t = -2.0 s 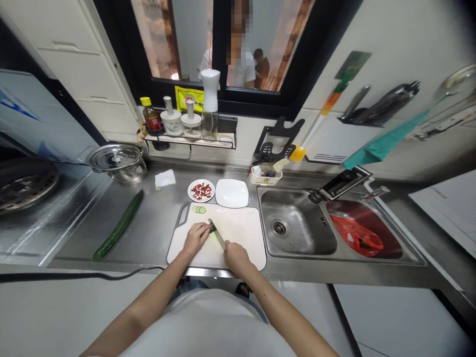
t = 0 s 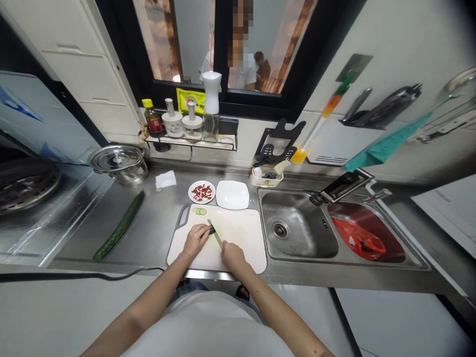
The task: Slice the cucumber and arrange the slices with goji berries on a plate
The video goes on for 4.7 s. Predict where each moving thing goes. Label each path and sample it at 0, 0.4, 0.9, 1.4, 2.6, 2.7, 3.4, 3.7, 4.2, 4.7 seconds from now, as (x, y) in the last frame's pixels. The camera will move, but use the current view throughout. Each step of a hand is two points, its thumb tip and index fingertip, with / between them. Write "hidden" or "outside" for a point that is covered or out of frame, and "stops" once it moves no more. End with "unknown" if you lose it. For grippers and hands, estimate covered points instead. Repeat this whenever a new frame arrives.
left hand: (208, 231)/(212, 227) (208, 231)/(212, 227) (208, 230)/(212, 227) (208, 231)/(212, 228) (208, 230)/(212, 227) (208, 230)/(212, 227) (208, 230)/(212, 227) (208, 229)/(211, 226) (206, 229)/(209, 225) (204, 223)/(205, 217)
right hand: (227, 250)/(223, 248) (228, 253)/(225, 252) (226, 251)/(223, 250) (229, 254)/(226, 253) (228, 253)/(225, 252) (229, 255)/(226, 254) (229, 253)/(225, 251) (228, 251)/(226, 249) (231, 249)/(232, 246) (236, 253)/(232, 242)

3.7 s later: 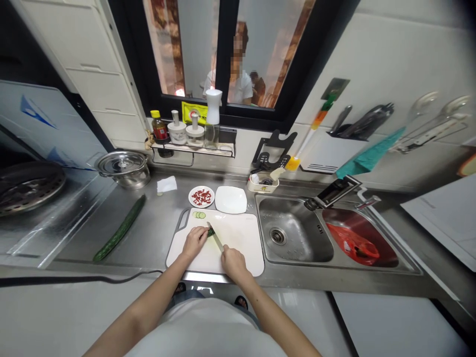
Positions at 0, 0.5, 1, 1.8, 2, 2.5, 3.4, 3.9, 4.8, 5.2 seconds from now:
kitchen knife with black handle: (219, 242) (222, 237) (224, 238) (235, 238) (237, 238) (237, 237) (235, 236) (227, 238) (218, 238) (216, 239)
thin cucumber slice: hidden hidden hidden (211, 224) (205, 219) (205, 214) stops
left hand: (207, 232)/(210, 230) (205, 231)/(208, 228) (204, 226)/(205, 219) (210, 224)/(209, 225) (205, 221)/(203, 220) (203, 214)/(202, 213) (197, 225)/(199, 225) (208, 236)/(208, 229) (207, 236)/(210, 233) (207, 236)/(210, 233)
right hand: (226, 253)/(224, 251) (229, 251)/(230, 248) (234, 254)/(230, 244) (248, 254)/(243, 243) (249, 255)/(244, 241) (248, 256)/(244, 243) (242, 247)/(241, 250) (234, 248)/(233, 252) (225, 250)/(224, 252) (225, 251)/(223, 253)

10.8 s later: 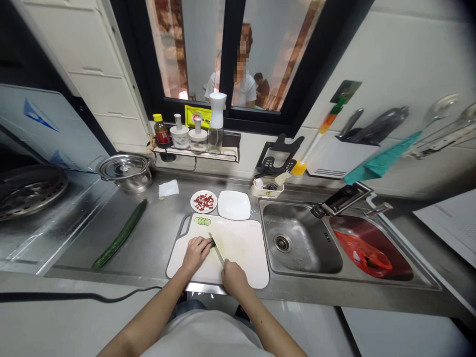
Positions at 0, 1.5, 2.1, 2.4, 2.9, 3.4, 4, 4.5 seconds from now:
kitchen knife with black handle: (219, 253) (216, 247) (218, 252) (224, 255) (229, 247) (238, 251) stops
thin cucumber slice: hidden hidden hidden hidden hidden (227, 239) (225, 237) (209, 223)
left hand: (210, 244)/(212, 241) (209, 244)/(212, 240) (209, 244)/(211, 240) (209, 244)/(210, 239) (203, 233)/(204, 227) (227, 241)/(226, 236) (223, 236)/(222, 237) (209, 224)/(206, 222)
right hand: (227, 269)/(225, 267) (224, 260)/(221, 259) (228, 267)/(224, 266) (232, 269)/(230, 271) (242, 260)/(239, 252) (248, 259)/(244, 247) (254, 265)/(250, 252) (256, 267)/(251, 253)

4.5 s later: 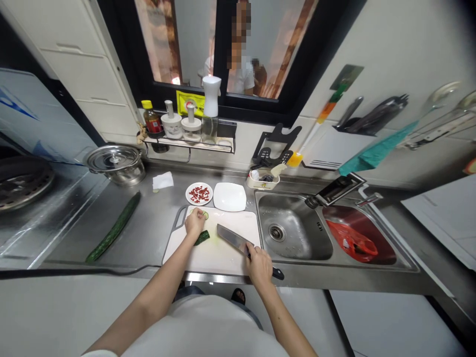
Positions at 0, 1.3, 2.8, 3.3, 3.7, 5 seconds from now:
kitchen knife with black handle: (235, 240) (235, 240) (220, 234) (212, 235) stops
left hand: (205, 215)/(202, 214) (203, 215)/(204, 213) (203, 235)/(205, 232) stops
right hand: (251, 256)/(247, 243) (249, 256)/(247, 243) (226, 246)/(226, 249) (221, 249)/(220, 250) (221, 249)/(220, 250) (222, 253)/(219, 253)

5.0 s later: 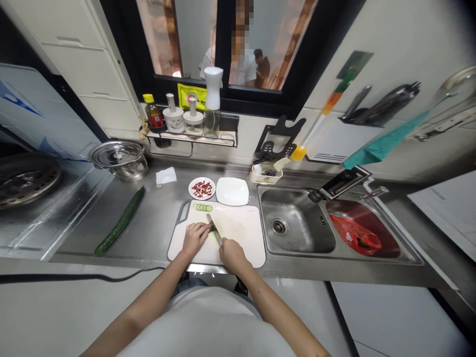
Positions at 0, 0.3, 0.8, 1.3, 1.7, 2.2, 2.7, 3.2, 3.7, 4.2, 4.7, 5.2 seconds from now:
kitchen knife with black handle: (216, 232) (216, 233) (216, 233) (218, 237) (216, 235) (213, 231) (217, 238) (213, 229) (218, 239) (214, 231) (215, 232) (220, 242)
right hand: (225, 246)/(222, 245) (225, 247)/(223, 246) (225, 247)/(222, 246) (226, 251)/(224, 251) (224, 247)/(222, 247) (222, 245)/(220, 244) (225, 252)/(223, 251) (221, 243)/(219, 241) (226, 253)/(224, 252) (222, 243)/(220, 242) (224, 246)/(221, 245) (229, 257)/(226, 256)

